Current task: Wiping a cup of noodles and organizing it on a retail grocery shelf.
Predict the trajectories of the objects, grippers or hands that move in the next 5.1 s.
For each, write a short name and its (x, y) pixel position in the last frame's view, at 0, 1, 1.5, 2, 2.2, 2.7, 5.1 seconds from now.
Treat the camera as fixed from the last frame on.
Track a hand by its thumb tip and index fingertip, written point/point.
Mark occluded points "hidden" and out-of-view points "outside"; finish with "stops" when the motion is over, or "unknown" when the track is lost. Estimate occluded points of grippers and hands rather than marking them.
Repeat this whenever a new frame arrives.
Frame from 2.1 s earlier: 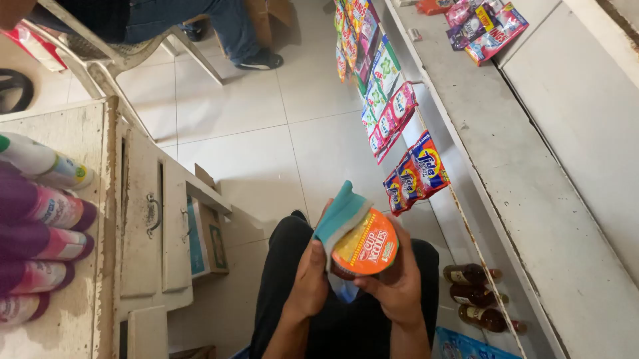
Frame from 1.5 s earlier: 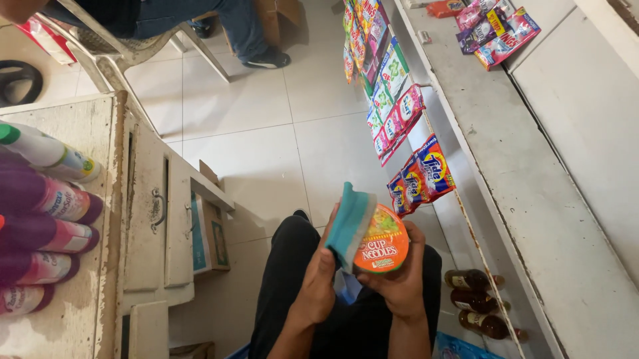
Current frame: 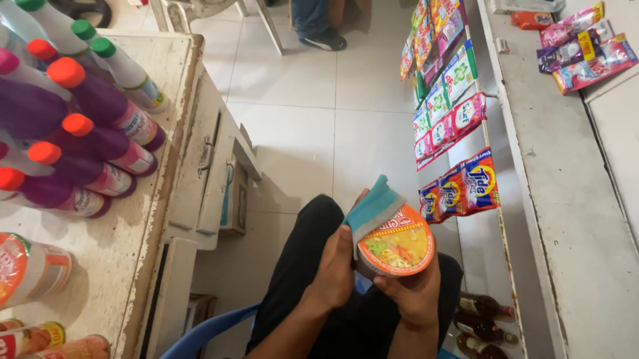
orange-lidded noodle cup: (393, 244) (458, 260) (478, 272) (454, 249) (428, 256) (447, 263) (498, 223)
teal and grey cloth: (371, 209) (464, 202) (506, 224) (459, 216) (441, 222) (454, 226) (467, 191)
left hand: (348, 227)/(370, 197) (450, 210)/(464, 185) (494, 226)/(500, 208) (437, 217)/(450, 194) (418, 232)/(428, 201) (432, 232)/(450, 211) (484, 241)/(479, 177)
right hand: (376, 284)/(406, 233) (437, 281)/(474, 247) (444, 287)/(484, 273) (430, 272)/(475, 242) (396, 286)/(424, 249) (405, 283)/(435, 260) unknown

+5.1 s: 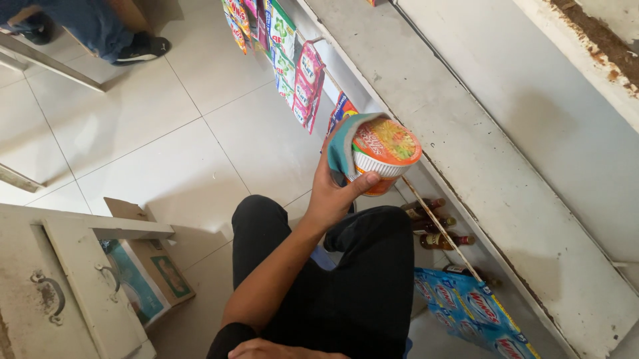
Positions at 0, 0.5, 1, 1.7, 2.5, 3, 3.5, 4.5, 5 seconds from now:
orange-lidded noodle cup: (383, 155) (384, 158) (383, 163) (404, 193) (417, 207) (435, 207) (412, 213) (415, 203) (417, 197)
teal and grey cloth: (341, 143) (342, 145) (343, 151) (369, 179) (386, 189) (405, 202) (386, 193) (391, 189) (378, 182)
left hand: (381, 180)/(345, 121) (382, 185)/(347, 123) (377, 189)/(352, 133) (361, 210)/(376, 178) (377, 228)/(391, 181) (394, 238)/(399, 182) (368, 219)/(381, 168) (369, 207)/(386, 162) (373, 216)/(388, 181)

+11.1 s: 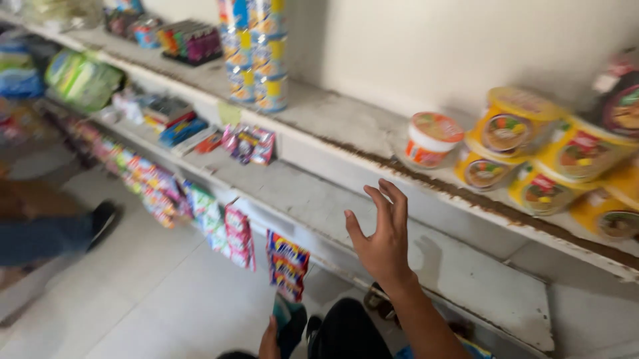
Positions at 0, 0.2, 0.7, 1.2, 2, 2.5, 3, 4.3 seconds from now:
orange-lidded noodle cup: hidden hidden hidden outside outside outside outside (291, 283)
teal and grey cloth: (289, 319) (270, 304) outside outside outside outside outside (269, 290)
left hand: (271, 318)/(285, 313) (251, 323)/(258, 317) outside outside outside unknown
right hand: (348, 214)/(365, 188) (304, 242)/(319, 211) outside/(208, 310) outside outside outside outside (293, 288)/(296, 274)

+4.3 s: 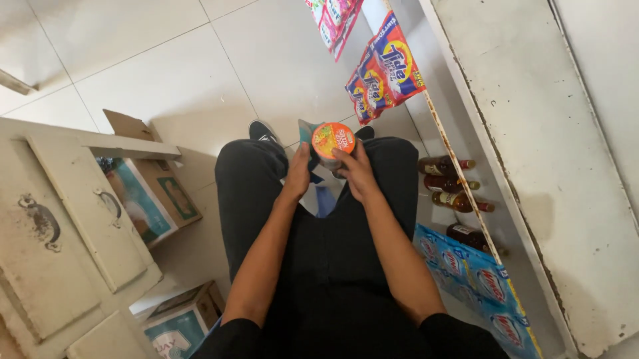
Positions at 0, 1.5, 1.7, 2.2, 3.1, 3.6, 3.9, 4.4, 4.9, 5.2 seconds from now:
orange-lidded noodle cup: (332, 144) (334, 170) (327, 162) (332, 174) (332, 175) (331, 172) (331, 170) (332, 165) (330, 162) (322, 166)
teal and grey cloth: (307, 138) (320, 147) (302, 147) (316, 156) (320, 155) (316, 156) (322, 158) (314, 157) (308, 156) (309, 154)
left hand: (305, 140)/(312, 135) (323, 169)/(324, 147) (309, 162)/(304, 141) (329, 178)/(323, 151) (322, 175)/(326, 157) (319, 168)/(321, 153) (334, 184)/(336, 169) (325, 167)/(323, 149) (329, 170)/(321, 143) (314, 160)/(308, 137)
right hand: (332, 151)/(345, 135) (337, 150)/(333, 150) (338, 150)/(337, 147) (334, 147)/(329, 149) (339, 150)/(335, 151) (341, 148)/(334, 148) (347, 147)/(339, 148) (342, 147)/(335, 146) (337, 152)/(332, 148) (334, 155)/(332, 145)

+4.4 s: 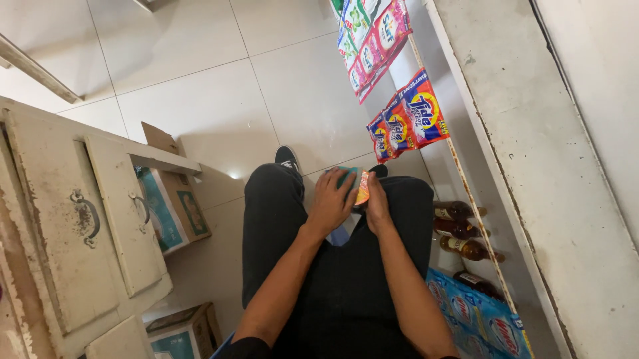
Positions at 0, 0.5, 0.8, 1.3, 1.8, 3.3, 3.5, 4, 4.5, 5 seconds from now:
orange-lidded noodle cup: (361, 189) (359, 187) (353, 190) (356, 190) (354, 189) (344, 194) (344, 193) (347, 189) (357, 183) (349, 186)
teal and grey cloth: (347, 179) (342, 178) (342, 177) (339, 203) (341, 193) (337, 171) (337, 170) (330, 200) (340, 186) (328, 179)
left hand: (357, 191)/(357, 173) (361, 194)/(355, 167) (347, 182)/(342, 160) (343, 177)/(338, 159) (332, 173)/(341, 153) (324, 162)/(333, 169) (324, 164)/(332, 172) (327, 164)/(341, 172) (357, 185)/(344, 163) (320, 161)/(330, 162)
right hand: (373, 174)/(364, 172) (367, 178)/(360, 173) (367, 181)/(363, 171) (357, 183)/(362, 170) (351, 186)/(359, 174) (340, 223)/(348, 183) (340, 222)/(348, 183) (339, 217)/(351, 182) (354, 192)/(363, 172) (344, 202)/(356, 177)

